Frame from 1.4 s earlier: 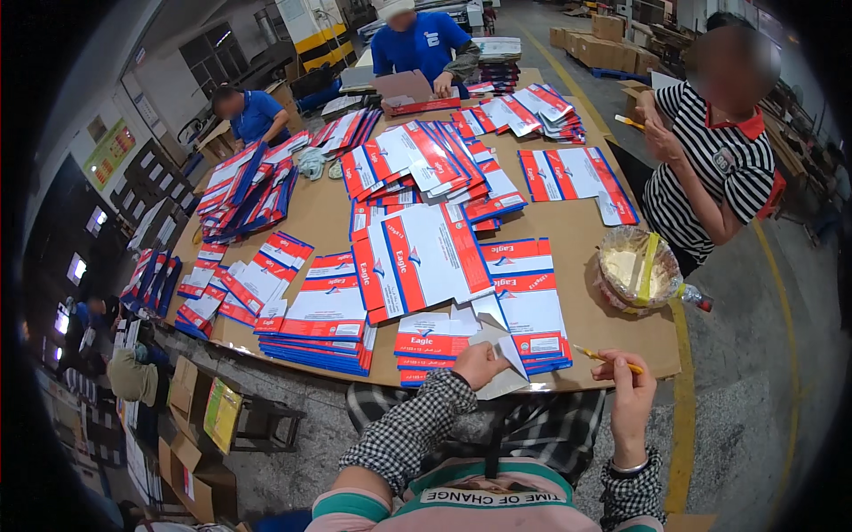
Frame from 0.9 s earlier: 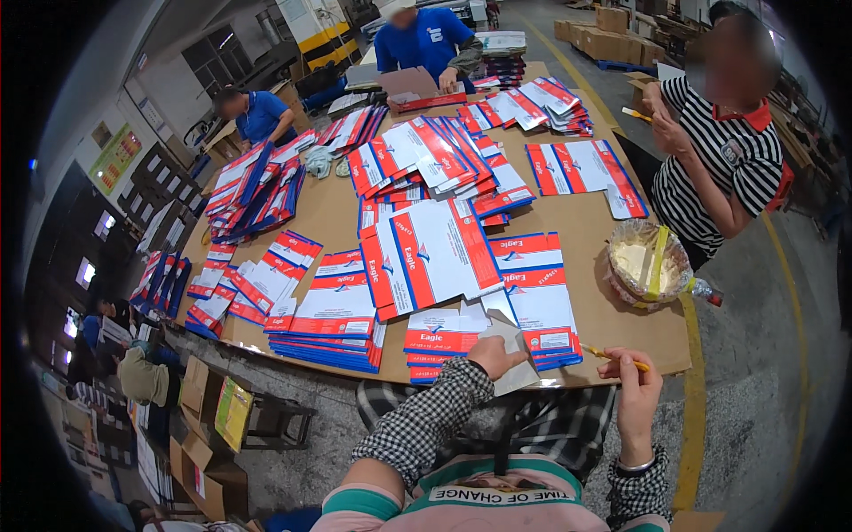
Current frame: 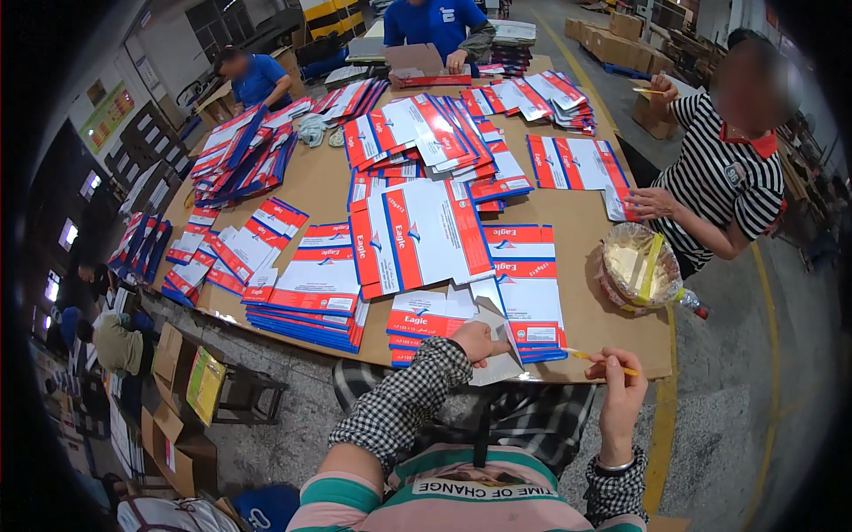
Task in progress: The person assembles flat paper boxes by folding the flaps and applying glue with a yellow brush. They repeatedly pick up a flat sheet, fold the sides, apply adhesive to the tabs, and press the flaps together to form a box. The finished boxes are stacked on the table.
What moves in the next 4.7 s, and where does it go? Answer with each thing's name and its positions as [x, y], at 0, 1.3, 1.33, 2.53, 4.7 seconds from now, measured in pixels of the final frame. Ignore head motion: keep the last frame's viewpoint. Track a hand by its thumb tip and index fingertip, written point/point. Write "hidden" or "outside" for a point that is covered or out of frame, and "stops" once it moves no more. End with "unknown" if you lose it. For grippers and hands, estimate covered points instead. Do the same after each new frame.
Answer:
yellow glue brush: [600, 362] [546, 386] [546, 386] [541, 383] [508, 392]
red, white and blue Eagle carton: [425, 243] [440, 268] stops
left hand: [511, 347]/[485, 349] [525, 342]/[490, 342] stops
right hand: [615, 358]/[606, 351] [545, 387]/[542, 381] [545, 385]/[542, 380] [538, 384]/[535, 381] [504, 396]/[504, 392]

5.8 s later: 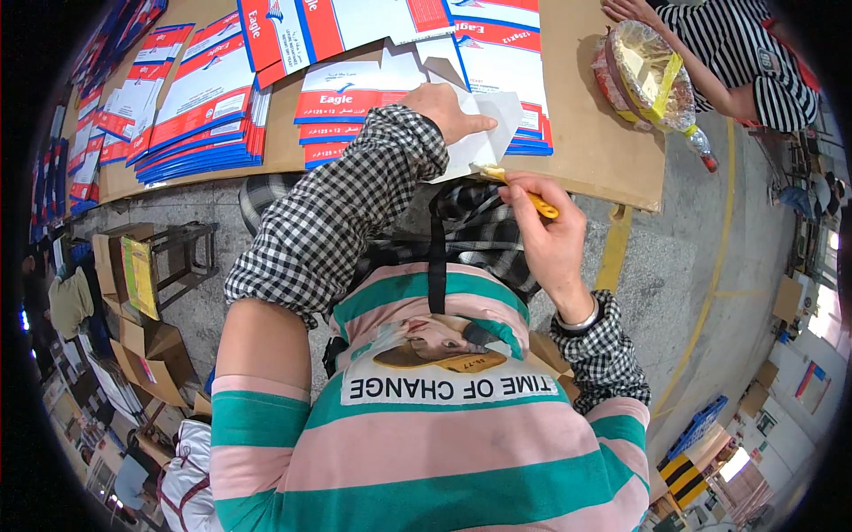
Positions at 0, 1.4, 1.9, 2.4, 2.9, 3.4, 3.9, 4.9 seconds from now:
yellow glue brush: [519, 192] [672, 168] [692, 177] [680, 151] [674, 148] [717, 167] [697, 138] [671, 131]
red, white and blue Eagle carton: [366, 27] [352, 4] stops
left hand: [495, 127]/[442, 124] [370, 207]/[372, 224] [425, 218]/[420, 230] [391, 211]/[390, 223] [405, 205]/[402, 210] [402, 204]/[404, 213] [406, 208]/[405, 218] [418, 221]/[415, 225]
right hand: [514, 193]/[512, 187] [680, 173]/[659, 157] [697, 180]/[676, 152] [684, 152]/[658, 124] [704, 162]/[678, 133] [725, 175]/[719, 154] [716, 153]/[707, 141] [691, 156]/[679, 148]

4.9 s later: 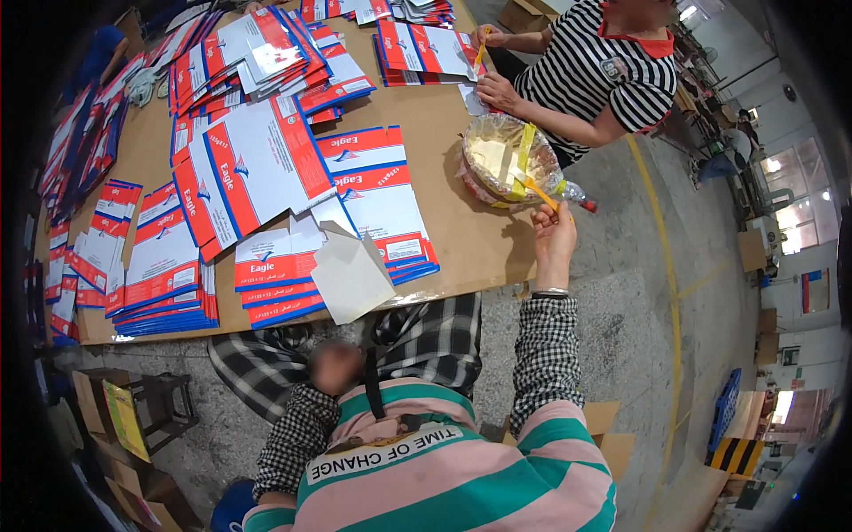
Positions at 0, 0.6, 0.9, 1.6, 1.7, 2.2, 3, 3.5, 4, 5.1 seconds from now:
red, white and blue Eagle carton: [260, 180] [260, 180] [260, 180] [274, 197] [284, 211] [321, 234] [320, 229] [324, 227] [330, 228] [326, 254]
left hand: [356, 350]/[356, 354] [376, 342]/[374, 346] [386, 342]/[382, 344] [347, 342]/[308, 319] [319, 344]/[268, 326] [288, 342]/[248, 315] [228, 332]/[236, 321] [297, 312]/[274, 290] [303, 308]/[280, 292] [260, 322]/[270, 325]
right hand: [567, 203]/[555, 202] [475, 209]/[465, 209] [371, 172]/[355, 138] [345, 235]/[328, 216] [341, 255]/[327, 235] [346, 295]/[344, 272] [333, 283]/[335, 266] [327, 289]/[329, 268] [338, 300]/[334, 277] [341, 303]/[336, 298]

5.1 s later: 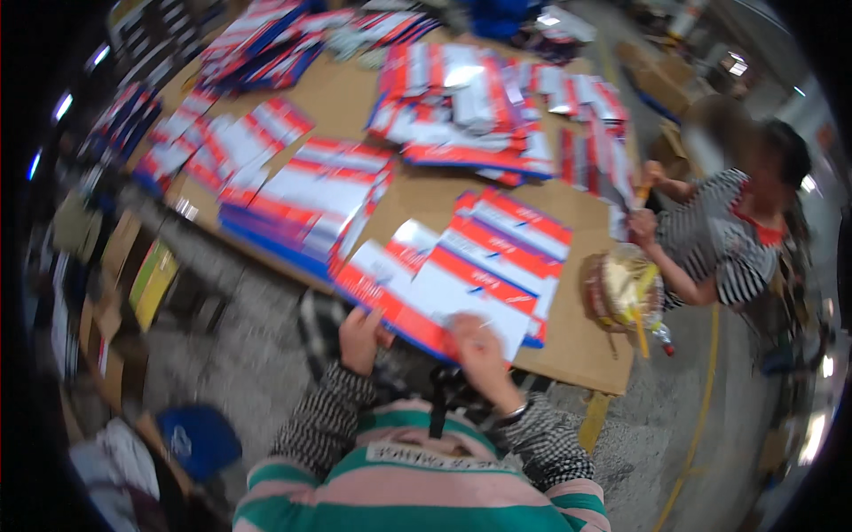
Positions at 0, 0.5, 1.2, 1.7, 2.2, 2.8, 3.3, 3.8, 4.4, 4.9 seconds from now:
red, white and blue Eagle carton: [466, 290] [296, 183] [324, 189] [318, 183] [332, 179] stops
stack of flat Eagle cartons: [519, 246] [479, 274] [499, 265] [507, 268] [511, 271] [505, 274] [554, 222] [504, 326] [510, 284] [499, 271]
left hand: [377, 307]/[382, 315] [210, 232]/[216, 237] [242, 197]/[247, 203] [240, 196]/[227, 197] [392, 255]/[377, 240] [391, 277]/[386, 262] [399, 248]/[385, 201] [402, 280]/[396, 246] [396, 280]/[384, 245] [390, 284]/[387, 260]
right hand: [460, 334]/[457, 328] [539, 327]/[528, 328] [525, 331]/[515, 333] [526, 322]/[520, 322] [524, 325]/[545, 314] [531, 316]/[537, 313] [570, 305]/[581, 292] [558, 309]/[554, 298] [537, 304]/[549, 293] [560, 253]/[585, 231]

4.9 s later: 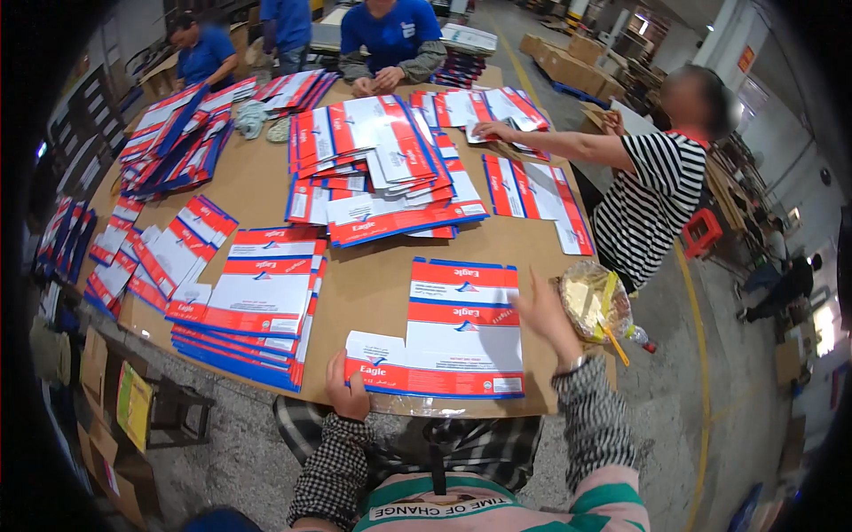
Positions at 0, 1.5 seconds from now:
left hand: [353, 374]/[343, 351] [338, 358]/[332, 339]
right hand: [512, 296]/[532, 265] [529, 373]/[533, 367]

